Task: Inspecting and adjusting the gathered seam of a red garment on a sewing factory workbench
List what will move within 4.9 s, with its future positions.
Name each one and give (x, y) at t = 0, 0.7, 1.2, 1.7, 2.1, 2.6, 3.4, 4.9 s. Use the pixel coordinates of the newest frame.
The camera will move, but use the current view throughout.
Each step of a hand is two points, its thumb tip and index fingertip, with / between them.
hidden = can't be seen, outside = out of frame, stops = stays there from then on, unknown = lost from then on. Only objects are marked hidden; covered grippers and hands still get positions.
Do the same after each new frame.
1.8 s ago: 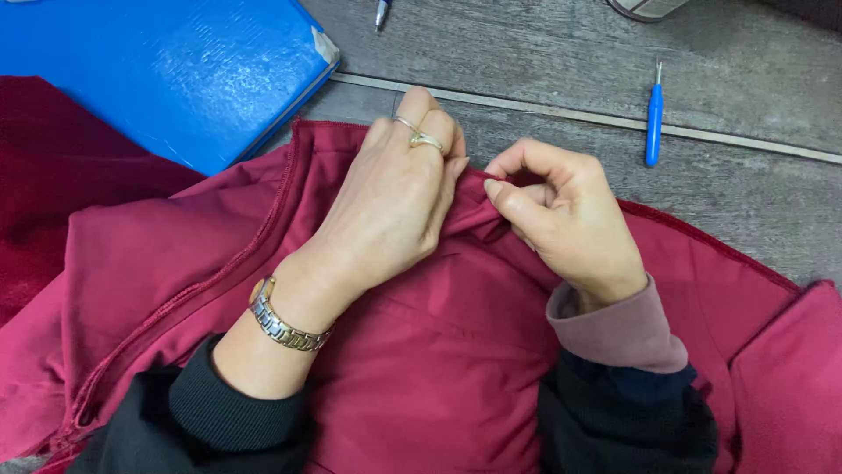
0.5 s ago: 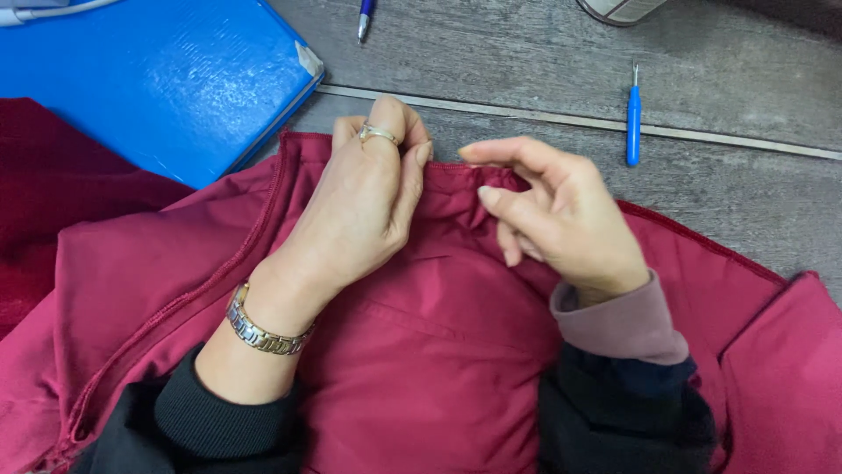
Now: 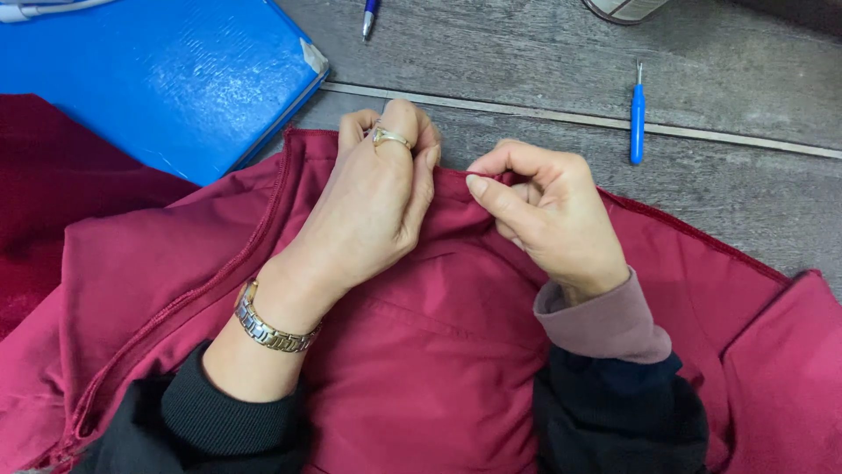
left hand: (426, 152)/(425, 162) (408, 137)/(411, 143) (446, 141)/(435, 140) (453, 180)/(448, 194) (451, 176)/(444, 195) (436, 164)/(424, 191) (438, 157)/(423, 183) (425, 153)/(416, 179)
right hand: (468, 180)/(471, 188) (514, 180)/(513, 180) (489, 194)/(480, 178) (491, 189)/(492, 191) (476, 193)/(467, 182) (518, 193)/(510, 187) (510, 184)/(508, 190) (546, 181)/(546, 189)

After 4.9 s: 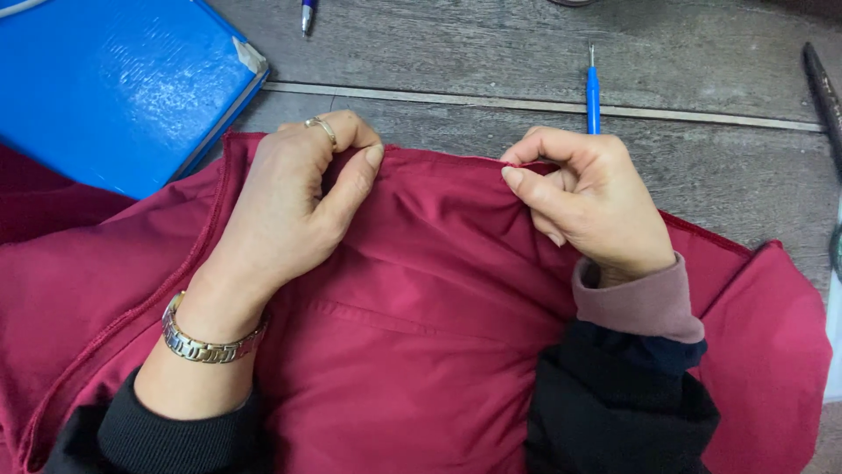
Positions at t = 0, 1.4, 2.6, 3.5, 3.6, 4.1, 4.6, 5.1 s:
left hand: (374, 153)/(367, 180) (364, 141)/(358, 168) (375, 160)/(369, 169) (389, 170)/(371, 148) (387, 170)/(373, 153) (365, 166)/(343, 147) (360, 162)/(350, 145) (370, 165)/(376, 149)
right hand: (505, 172)/(506, 180) (580, 188)/(566, 174) (670, 225)/(676, 220) (644, 139)/(619, 128) (607, 171)/(606, 152) (606, 166)/(603, 163) (608, 171)/(610, 158) (393, 177)/(385, 137)

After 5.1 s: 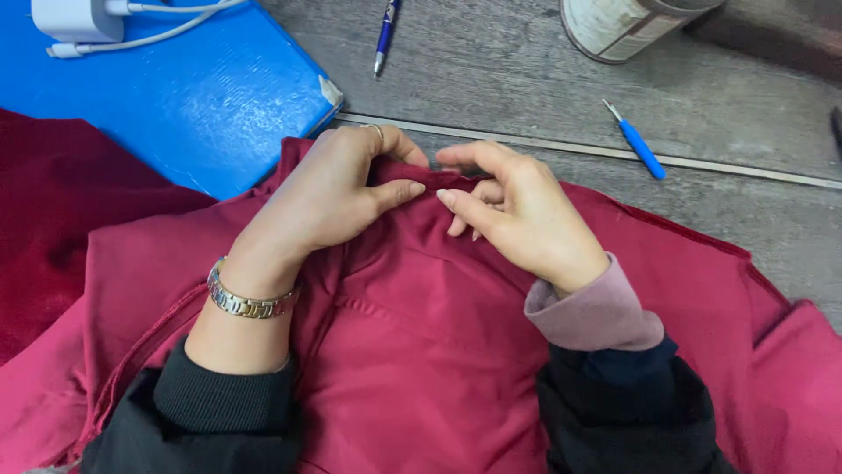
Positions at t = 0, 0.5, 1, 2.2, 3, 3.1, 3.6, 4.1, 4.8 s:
left hand: (421, 186)/(427, 172) (399, 149)/(397, 152) (414, 174)/(427, 157) (437, 154)/(417, 173) (428, 149)/(403, 163) (428, 149)/(401, 164) (431, 145)/(413, 159) (448, 180)/(436, 189) (459, 195)/(450, 185)
right hand: (440, 197)/(435, 163) (447, 180)/(449, 189) (450, 179)/(450, 187) (445, 195)/(446, 200) (467, 196)/(461, 198) (472, 197)/(469, 200) (499, 202)/(496, 205) (482, 198)/(469, 183) (467, 197)/(465, 198)

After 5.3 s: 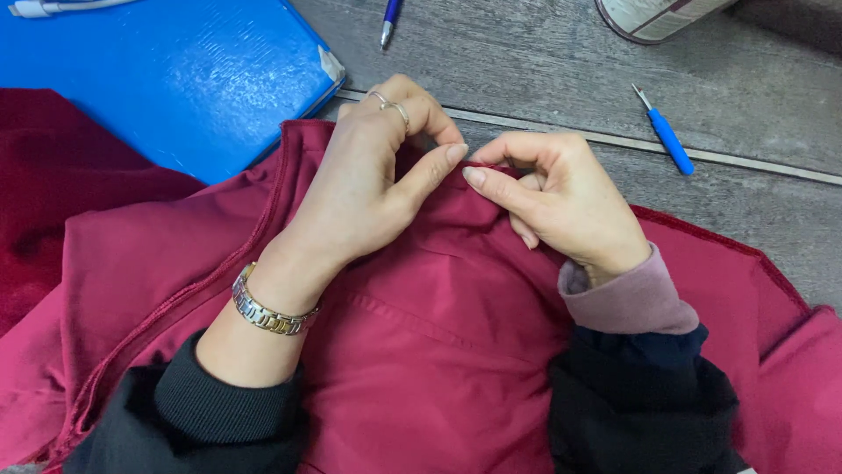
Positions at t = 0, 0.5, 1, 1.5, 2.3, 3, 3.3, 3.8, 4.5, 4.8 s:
left hand: (463, 150)/(455, 154) (463, 141)/(451, 158) (468, 173)/(453, 182) (456, 157)/(444, 179) (458, 171)/(447, 196) (455, 175)/(449, 183) (451, 171)/(447, 182) (447, 175)/(445, 185) (451, 159)/(440, 181) (451, 153)/(435, 177)
right hand: (465, 176)/(467, 186) (475, 179)/(477, 186) (474, 180)/(476, 190) (533, 178)/(499, 177) (473, 195)/(478, 198) (493, 195)/(496, 207) (509, 195)/(508, 208) (505, 193)/(483, 172) (513, 190)/(512, 197) (545, 193)/(536, 194)

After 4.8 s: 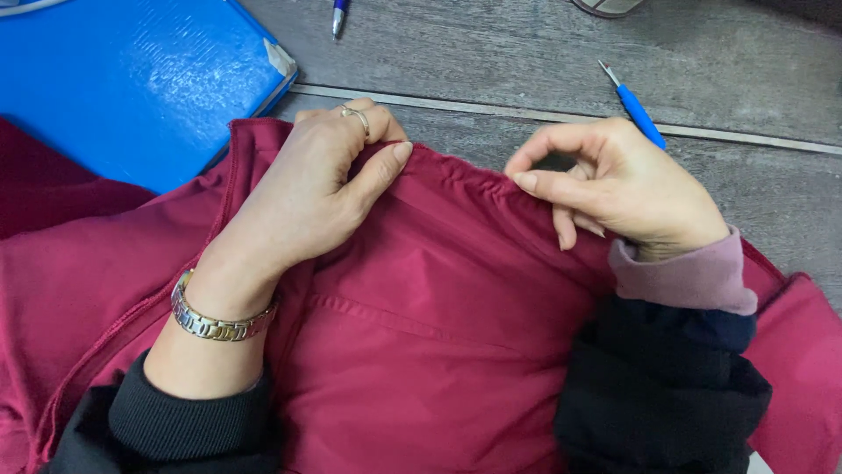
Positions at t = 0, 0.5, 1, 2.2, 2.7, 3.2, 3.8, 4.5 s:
right hand: (515, 180)/(507, 182) (455, 185)/(456, 193) (509, 185)/(513, 192) (515, 180)/(514, 193) (506, 182)/(480, 163) (506, 183)/(503, 188) (540, 182)/(521, 156) (516, 184)/(518, 193)

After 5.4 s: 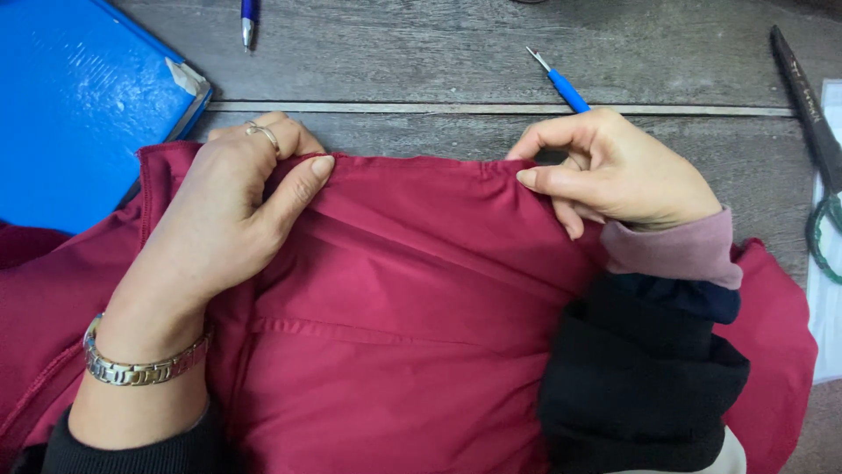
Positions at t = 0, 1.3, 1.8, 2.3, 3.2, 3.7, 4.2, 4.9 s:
right hand: (519, 176)/(509, 182) (520, 185)/(520, 187) (441, 195)/(431, 192) (488, 184)/(490, 196) (541, 181)/(537, 191) (494, 193)/(470, 191) (526, 182)/(517, 189) (499, 203)/(498, 205)

